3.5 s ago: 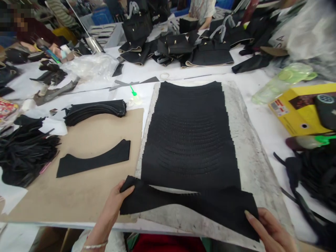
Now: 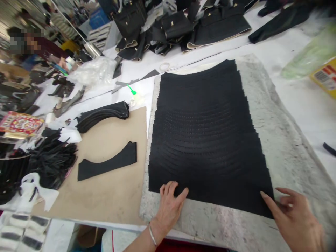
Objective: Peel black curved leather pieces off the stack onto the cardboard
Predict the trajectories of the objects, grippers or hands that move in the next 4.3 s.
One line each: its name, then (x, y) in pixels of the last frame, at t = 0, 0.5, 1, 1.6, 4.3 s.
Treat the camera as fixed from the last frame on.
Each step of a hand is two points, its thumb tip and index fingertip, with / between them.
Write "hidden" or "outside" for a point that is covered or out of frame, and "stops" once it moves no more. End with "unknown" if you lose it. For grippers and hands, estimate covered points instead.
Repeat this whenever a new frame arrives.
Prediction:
black curved leather piece: (108, 167) (108, 167) (102, 167) (99, 167) (206, 223)
left hand: (179, 196)/(188, 189) (153, 173)/(154, 169) (121, 154)/(124, 156) (119, 155)/(123, 155) (141, 213)/(145, 207)

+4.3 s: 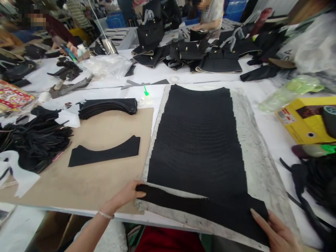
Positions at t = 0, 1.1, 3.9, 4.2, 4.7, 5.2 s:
black curved leather piece: (200, 207) (193, 191) (197, 187) (197, 187) (197, 187) hidden
black curved leather piece: (105, 155) (105, 155) (105, 155) (104, 154) (105, 154) (81, 156)
left hand: (144, 195)/(147, 193) (159, 174)/(155, 175) (132, 149)/(129, 147) (128, 146)/(129, 146) (120, 145)/(120, 146) (10, 151)/(14, 153)

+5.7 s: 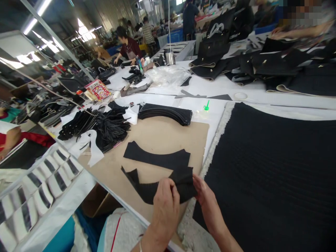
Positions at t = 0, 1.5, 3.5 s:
black curved leather piece: (155, 193) outside outside
left hand: (172, 187)/(176, 189) (212, 225)/(211, 218) (213, 217)/(202, 204)
right hand: (199, 182)/(191, 174) outside outside

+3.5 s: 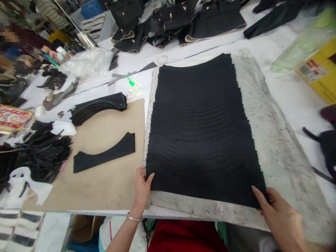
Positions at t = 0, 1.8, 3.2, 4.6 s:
black curved leather piece: (202, 190) (203, 191) (198, 183) (198, 183)
left hand: (153, 173)/(147, 169) (168, 185)/(171, 175) (180, 191)/(188, 182) (117, 146)/(121, 147)
right hand: (253, 190)/(261, 196) (253, 190)/(260, 195) (224, 195)/(219, 184) unknown

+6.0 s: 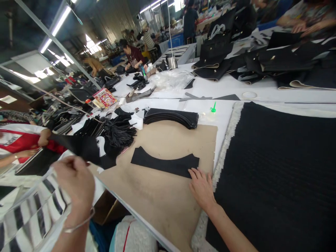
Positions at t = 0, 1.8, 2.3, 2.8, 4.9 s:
black curved leather piece: (84, 148) outside outside outside outside
left hand: (84, 158)/(85, 157) outside outside/(226, 250) (251, 251)/(234, 251) outside

